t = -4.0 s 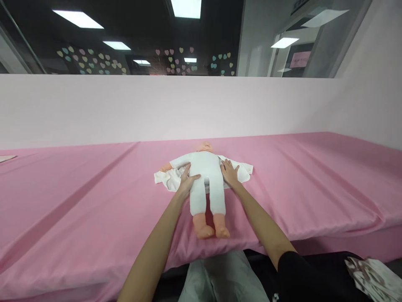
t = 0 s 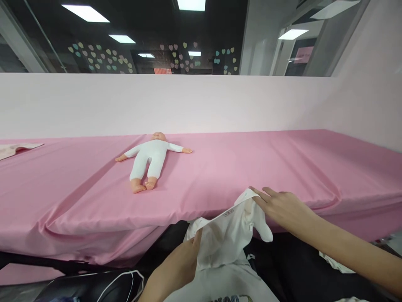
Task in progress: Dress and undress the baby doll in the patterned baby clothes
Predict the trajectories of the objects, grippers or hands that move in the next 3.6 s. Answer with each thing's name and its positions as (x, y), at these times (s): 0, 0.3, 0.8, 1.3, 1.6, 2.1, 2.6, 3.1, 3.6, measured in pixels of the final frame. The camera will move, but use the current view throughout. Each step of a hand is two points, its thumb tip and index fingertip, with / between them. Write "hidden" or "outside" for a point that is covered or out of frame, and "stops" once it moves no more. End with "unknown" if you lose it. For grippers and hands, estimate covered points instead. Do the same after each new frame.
white patterned baby shirt: (227, 232) (225, 230) (228, 250) (223, 247) (218, 236) (228, 238) (219, 239) (202, 225) (207, 240)
right hand: (271, 201)/(257, 200) (273, 197)/(265, 200) (272, 205)/(276, 215) (264, 214)/(263, 217) (255, 202)/(255, 207) (236, 205)/(254, 205) (229, 207)/(231, 219) (198, 244)/(200, 233) (216, 235)/(218, 231)

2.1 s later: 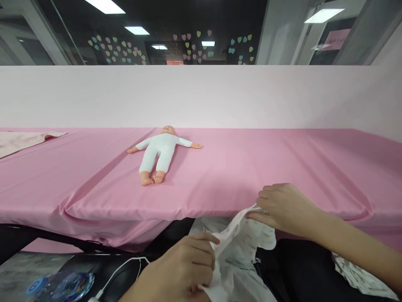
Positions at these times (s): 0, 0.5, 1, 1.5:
white patterned baby shirt: (237, 249) (227, 246) (209, 228) (213, 246)
left hand: (213, 275)/(205, 293) (199, 223)/(201, 220) (201, 223)/(207, 222) (224, 257)/(213, 222)
right hand: (248, 212)/(268, 214) (240, 214)/(241, 227) (204, 249)/(206, 237) (224, 242)/(226, 237)

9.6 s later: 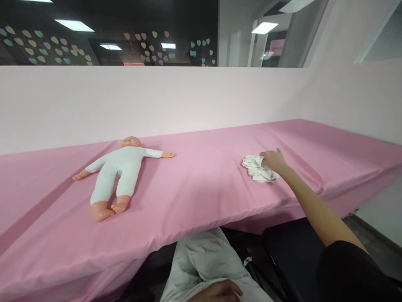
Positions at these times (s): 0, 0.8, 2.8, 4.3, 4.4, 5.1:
baby doll in white bodysuit: (122, 165) (122, 165) (122, 165) (118, 168) (116, 169) (134, 144)
white patterned baby shirt: (259, 166) (176, 150) (180, 170) (187, 163) stops
left hand: outside/(246, 301) (168, 123)/(171, 122) (139, 141)/(137, 143) (121, 157)/(109, 162) (121, 157)/(103, 163) (135, 136)/(118, 135)
right hand: (265, 159)/(261, 159) (172, 121)/(174, 119) (218, 135)/(218, 134) (148, 160)/(147, 160) (132, 162)/(133, 165) (143, 139)/(144, 139)

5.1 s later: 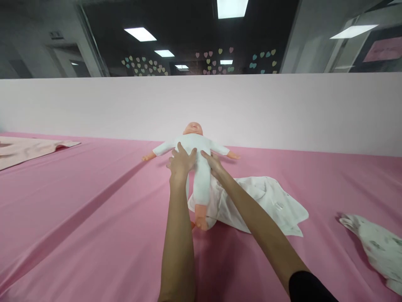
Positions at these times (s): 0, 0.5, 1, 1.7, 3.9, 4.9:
baby doll in white bodysuit: (194, 159) (254, 195) (255, 199) (250, 206) (252, 204) (235, 206)
white patterned baby shirt: (258, 203) (258, 203) (258, 203) (216, 203) (219, 199) (211, 194)
left hand: (195, 149)/(179, 144) (249, 168)/(236, 155) (259, 188)/(249, 174) (214, 188)/(212, 179) (222, 168)/(220, 172) (223, 160)/(224, 163)
right hand: (201, 152)/(201, 151) (268, 188)/(265, 184) (268, 196)/(263, 191) (228, 180)/(222, 169) (267, 174)/(267, 175) (245, 173)/(246, 176)

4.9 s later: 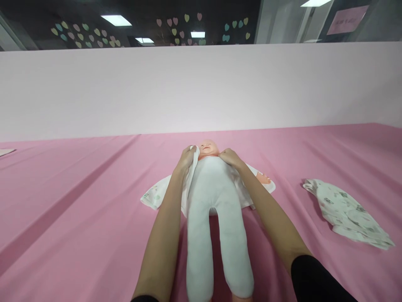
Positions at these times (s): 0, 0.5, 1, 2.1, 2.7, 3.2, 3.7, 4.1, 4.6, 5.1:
white patterned baby shirt: (187, 185) (182, 180) (192, 179) (194, 189) (195, 193) (193, 178) (192, 178) (201, 176) stops
left hand: (196, 147)/(197, 151) (214, 171)/(215, 163) (185, 170)/(185, 157) (210, 178)/(205, 182) (212, 189)/(206, 186) (244, 176)/(243, 168) (240, 156)/(231, 134) (241, 162)/(240, 146) (242, 167)/(240, 159) (238, 167)/(240, 160)
right hand: (221, 157)/(222, 160) (221, 158)/(221, 161) (222, 158)/(224, 163) (224, 159)/(225, 164) (248, 172)/(252, 171) (243, 161)/(237, 154) (233, 170)/(232, 164) (258, 153)/(259, 145) (255, 147)/(253, 142) (259, 153)/(253, 148)

